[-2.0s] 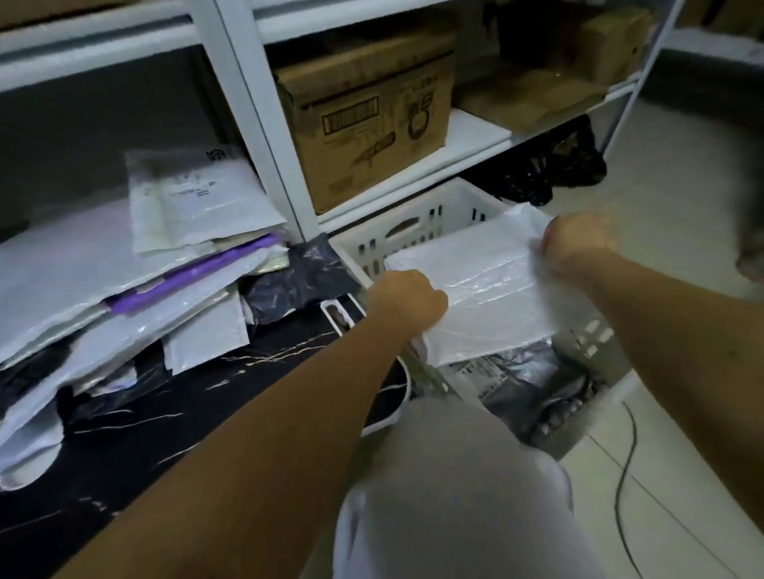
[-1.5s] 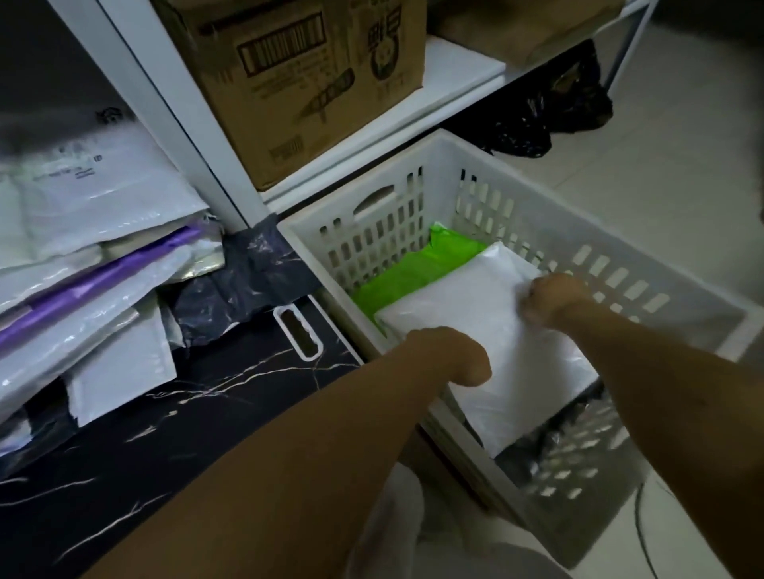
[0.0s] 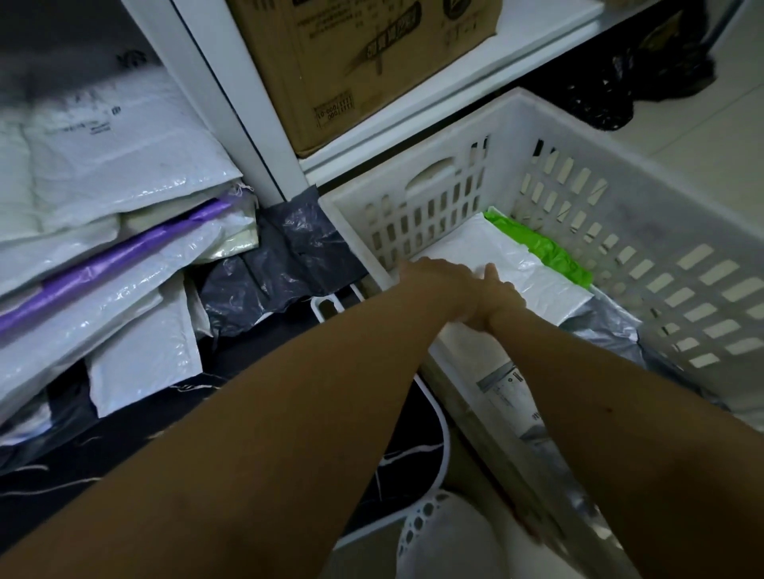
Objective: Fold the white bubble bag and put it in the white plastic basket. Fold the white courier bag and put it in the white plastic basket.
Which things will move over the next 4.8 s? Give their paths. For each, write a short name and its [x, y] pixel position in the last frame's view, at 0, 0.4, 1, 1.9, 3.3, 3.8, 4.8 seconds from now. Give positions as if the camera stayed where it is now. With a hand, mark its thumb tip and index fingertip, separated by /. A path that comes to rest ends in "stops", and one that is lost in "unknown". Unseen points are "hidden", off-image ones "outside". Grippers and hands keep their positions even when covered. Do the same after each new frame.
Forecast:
white printed courier bag: [113, 149] [113, 149] [113, 129] [19, 17] [231, 404] [163, 426] [188, 435]

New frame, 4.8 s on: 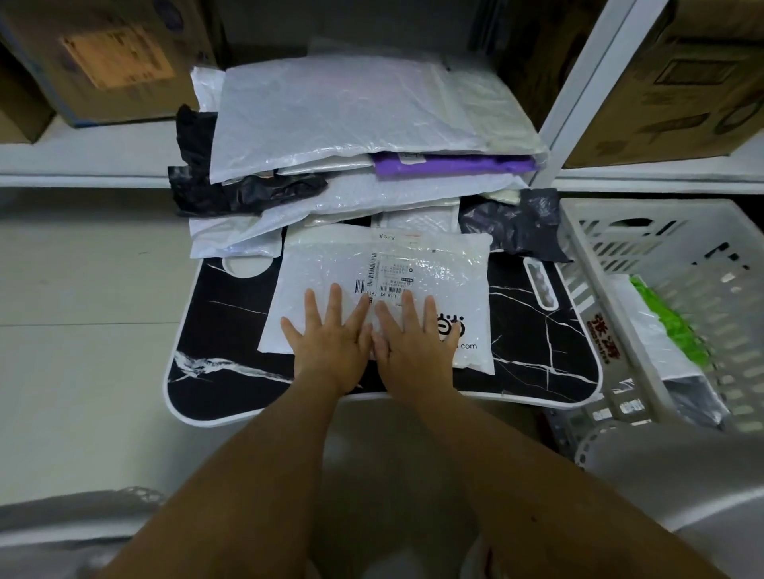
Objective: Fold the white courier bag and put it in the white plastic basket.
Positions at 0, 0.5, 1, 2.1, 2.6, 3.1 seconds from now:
white printed courier bag: [382, 298] [379, 296] [381, 301] [382, 314] [381, 318] [387, 314]
left hand: [366, 323]/[363, 287] [372, 283]/[358, 262] [376, 284]/[367, 269] [368, 307]/[347, 277] [370, 317]/[327, 290] [316, 316]/[263, 307]
right hand: [376, 334]/[381, 306] [391, 289]/[395, 271] [385, 288]/[389, 273] [390, 314]/[412, 286] [386, 326]/[403, 297] [461, 323]/[494, 320]

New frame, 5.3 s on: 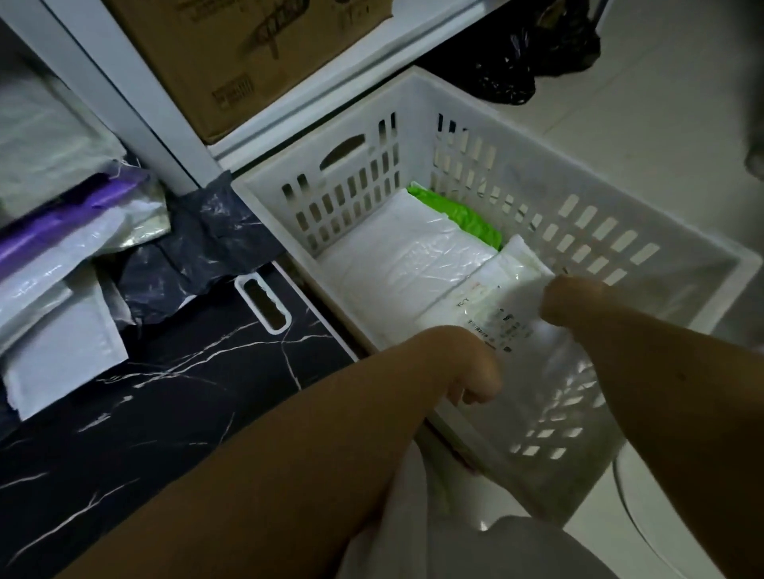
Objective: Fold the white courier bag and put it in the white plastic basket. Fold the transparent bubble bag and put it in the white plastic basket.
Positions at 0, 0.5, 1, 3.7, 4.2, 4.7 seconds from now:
white printed courier bag: [501, 328] [499, 328] [496, 327] [485, 311] stops
transparent bubble bag: outside outside outside [169, 371] [196, 378] [213, 402]

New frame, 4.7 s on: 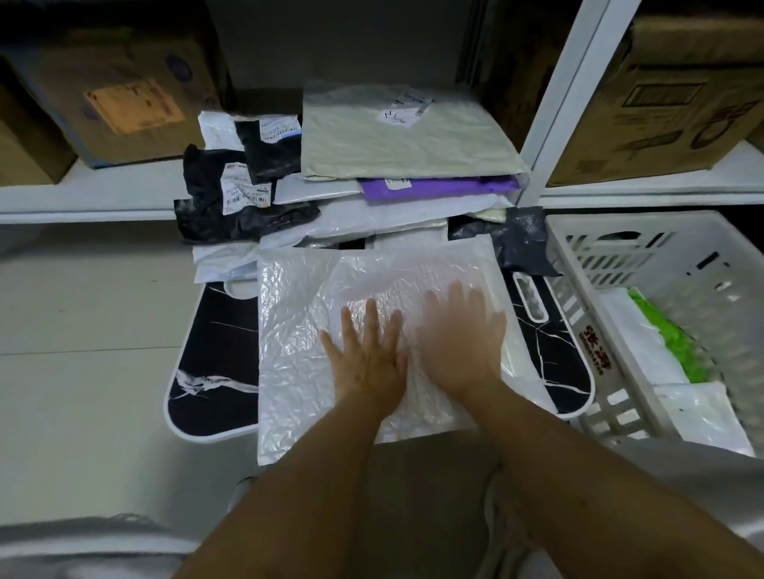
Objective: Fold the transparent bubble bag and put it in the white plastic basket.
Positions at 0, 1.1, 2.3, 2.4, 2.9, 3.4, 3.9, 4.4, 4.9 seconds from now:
left hand: [408, 343]/[393, 305] [429, 316]/[412, 287] [348, 356]/[326, 326] [348, 353]/[327, 323] [406, 352]/[392, 317] [414, 318]/[402, 294] [403, 307]/[391, 284] [357, 313]/[324, 281] [353, 329]/[318, 303]
right hand: [424, 328]/[433, 293] [429, 295]/[439, 279] [363, 356]/[382, 324] [360, 356]/[382, 322] [410, 353]/[434, 321] [428, 307]/[439, 286] [415, 293]/[425, 273] [368, 306]/[386, 275] [372, 313]/[393, 279]

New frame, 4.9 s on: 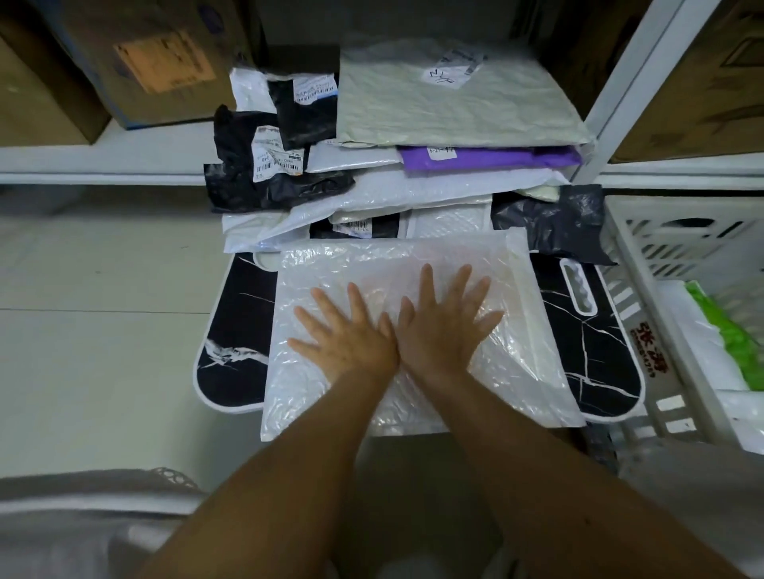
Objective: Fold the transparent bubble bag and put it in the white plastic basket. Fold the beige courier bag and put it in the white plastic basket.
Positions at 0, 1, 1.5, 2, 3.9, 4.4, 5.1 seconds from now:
transparent bubble bag: [409, 332] [409, 333] [408, 333] [417, 342] hidden hidden [712, 339]
left hand: [384, 311]/[348, 282] [414, 314]/[381, 276] [390, 306]/[349, 277] [306, 344]/[281, 316] unknown
right hand: [405, 296]/[430, 260] [421, 310]/[451, 270] [435, 298]/[480, 268] [533, 329]/[554, 316] unknown

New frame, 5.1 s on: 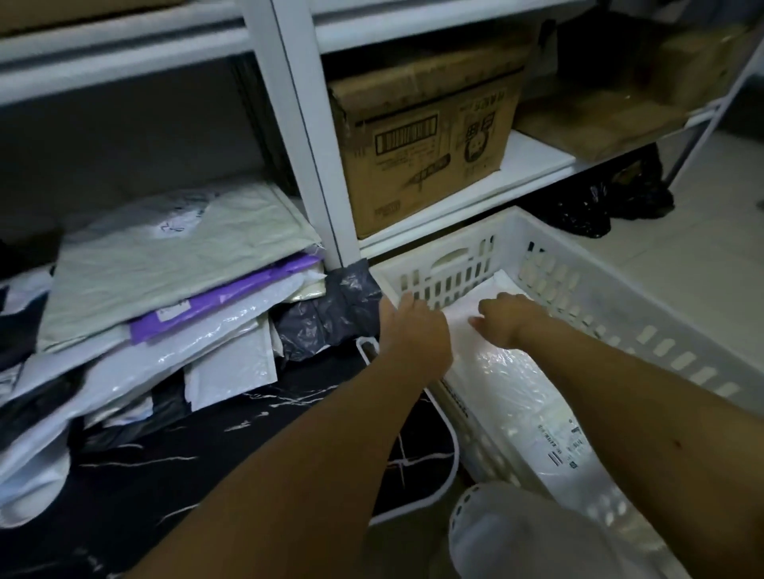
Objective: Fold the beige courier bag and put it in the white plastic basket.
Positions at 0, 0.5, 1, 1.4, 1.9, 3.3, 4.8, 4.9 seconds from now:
transparent bubble bag: [495, 352] [494, 325] stops
beige courier bag: [173, 253] [173, 253] [199, 238] [199, 257] [235, 377] [273, 419] [294, 451] [296, 452]
left hand: [438, 332]/[432, 317] [215, 332]/[205, 305] [100, 350]/[105, 318] [77, 411]/[75, 355] outside [220, 511]/[202, 466] [182, 445]/[180, 432] [148, 450]/[139, 453]
right hand: [467, 315]/[482, 313] [288, 294]/[282, 276] [230, 303]/[219, 279] [222, 351]/[222, 329] [265, 571]/[268, 565] [237, 493]/[251, 455] [243, 418]/[261, 374] [249, 407]/[272, 370]

